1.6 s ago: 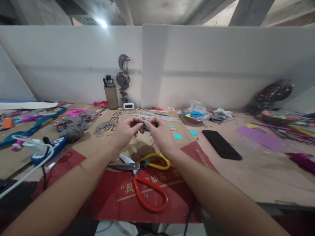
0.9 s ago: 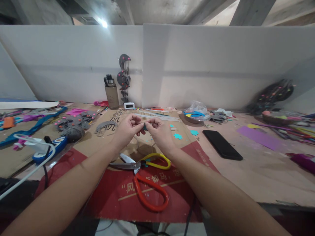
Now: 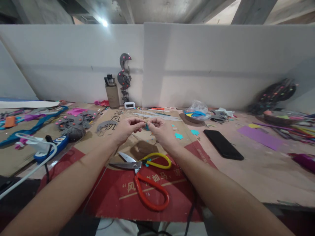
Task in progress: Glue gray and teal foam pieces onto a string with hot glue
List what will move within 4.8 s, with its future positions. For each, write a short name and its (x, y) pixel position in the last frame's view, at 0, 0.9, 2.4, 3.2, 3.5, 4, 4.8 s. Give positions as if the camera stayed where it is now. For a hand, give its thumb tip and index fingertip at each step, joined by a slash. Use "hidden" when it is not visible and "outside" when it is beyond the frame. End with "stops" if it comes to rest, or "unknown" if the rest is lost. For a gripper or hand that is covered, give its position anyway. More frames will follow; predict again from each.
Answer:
teal and gray foam piece on a string: (147, 127) (144, 125) (146, 123) (125, 105) (131, 110) stops
blue hot glue gun: hidden hidden hidden (154, 129) (156, 124) (155, 110) (149, 115)
left hand: (145, 124)/(146, 124) (142, 123)/(142, 125) (144, 121)/(144, 123) (120, 105)/(119, 105) (128, 109)/(127, 108) (127, 110)/(126, 109) (130, 111)/(128, 111)
right hand: (148, 123)/(148, 126) (148, 123)/(149, 120) (145, 123)/(147, 121) (155, 132)/(159, 131) (157, 131)/(159, 129) (152, 121)/(149, 116) (146, 125)/(146, 120)

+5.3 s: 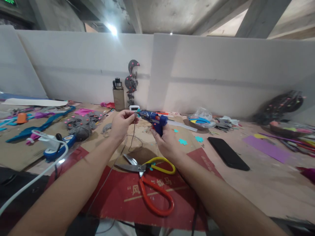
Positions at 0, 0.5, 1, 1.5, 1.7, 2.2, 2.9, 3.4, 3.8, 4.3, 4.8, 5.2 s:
teal and gray foam piece on a string: (138, 113) (138, 114) (138, 114) (136, 112) (137, 113) (142, 117) (144, 118) (148, 123) (152, 123) (151, 125) (150, 128) (150, 129)
blue hot glue gun: (156, 119) (156, 119) (155, 119) (160, 117) (159, 123) (154, 130) (157, 132) hidden hidden hidden hidden hidden
left hand: (138, 114)/(136, 114) (138, 114)/(136, 114) (137, 114)/(136, 114) (135, 113)/(132, 113) (136, 114)/(133, 114) (141, 119)/(140, 120) (142, 119)/(141, 119) (146, 123)/(146, 123) (151, 123)/(150, 121) (151, 124)/(149, 124) (151, 125)/(148, 125) (151, 127)/(150, 128)
right hand: (152, 129)/(152, 123) (152, 128)/(152, 124) (152, 128)/(153, 124) (157, 126)/(156, 123) (158, 131)/(157, 130) (158, 129)/(161, 129) (157, 135)/(162, 138) (148, 127)/(151, 125) (153, 124)/(152, 126) (152, 127)/(152, 129) (153, 125)/(154, 123) (153, 126)/(152, 128)

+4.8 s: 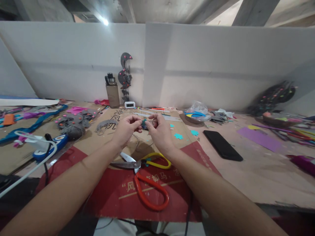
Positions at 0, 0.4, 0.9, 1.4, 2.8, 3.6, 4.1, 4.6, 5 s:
teal and gray foam piece on a string: (144, 124) (144, 125) (147, 125) (144, 122) (134, 115) (130, 114) stops
blue hot glue gun: hidden hidden hidden hidden (155, 122) (148, 117) stops
left hand: (144, 121)/(142, 121) (145, 123)/(144, 124) (147, 124)/(148, 123) (144, 120)/(141, 121) (132, 114)/(131, 116) (129, 113)/(128, 115) stops
right hand: (147, 121)/(148, 119) (147, 122)/(146, 124) (148, 121)/(149, 124) (146, 123)/(146, 121) (157, 129)/(157, 129) (147, 126)/(145, 124) stops

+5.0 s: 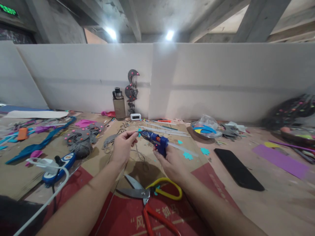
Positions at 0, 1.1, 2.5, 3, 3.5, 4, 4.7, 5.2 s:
blue hot glue gun: (157, 140) (159, 139) (157, 140) (159, 140) (160, 139) (165, 134) (161, 135) (163, 136)
right hand: (156, 149)/(154, 148) (156, 148)/(155, 146) (155, 149)/(153, 146) (157, 149)/(155, 146) (157, 148)/(155, 144) (160, 144)/(161, 142) (158, 146)/(157, 143) (161, 144)/(161, 143)

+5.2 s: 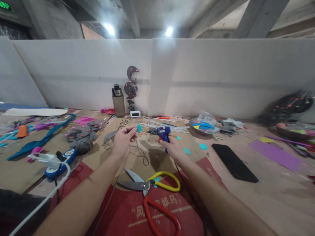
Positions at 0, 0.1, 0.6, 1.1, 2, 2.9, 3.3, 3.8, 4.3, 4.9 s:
teal and gray foam piece on a string: (139, 128) (140, 128) (143, 130) (144, 132) (146, 134) (145, 137) (146, 137) (147, 137) (148, 134) (148, 137)
blue hot glue gun: (161, 132) (159, 135) (168, 145) stops
left hand: (137, 128)/(136, 128) (138, 129)/(137, 127) (140, 131)/(140, 129) (143, 132)/(142, 130) (145, 133)/(143, 133) (146, 134)/(144, 135) (147, 135)/(145, 136) (147, 136)/(146, 136) (145, 134)/(146, 130) (147, 136)/(147, 135)
right hand: (160, 139)/(160, 139) (159, 142)/(160, 142) (149, 135)/(152, 133) (148, 134)/(147, 134) (149, 137)/(148, 137) (149, 137)/(148, 137) (150, 136)/(150, 136) (150, 135)/(148, 134) (153, 132)/(151, 133) (149, 135)/(148, 135)

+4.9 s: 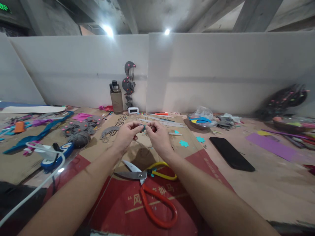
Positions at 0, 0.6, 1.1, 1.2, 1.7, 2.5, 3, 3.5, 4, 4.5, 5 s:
teal and gray foam piece on a string: (145, 128) (137, 125) (132, 123) (132, 123) (140, 125) (141, 126) (134, 120) (134, 123) (139, 124) (142, 127) (143, 126)
left hand: (144, 126)/(144, 126) (138, 122)/(137, 123) (131, 119)/(131, 120) (133, 120)/(131, 120) (140, 124)/(139, 124) (140, 125)/(140, 124) (133, 120)/(133, 119) (133, 121)/(133, 122) (136, 123)/(136, 123) (143, 126)/(142, 126) (142, 128)/(143, 127)
right hand: (146, 126)/(145, 127) (143, 129)/(139, 132) (139, 139)/(138, 145) (142, 132)/(141, 134) (142, 130)/(146, 124) (144, 127)/(147, 128) (147, 124)/(146, 120) (123, 178)/(132, 183) (140, 129)/(145, 122) (146, 126)/(146, 127) (148, 125)/(148, 126)

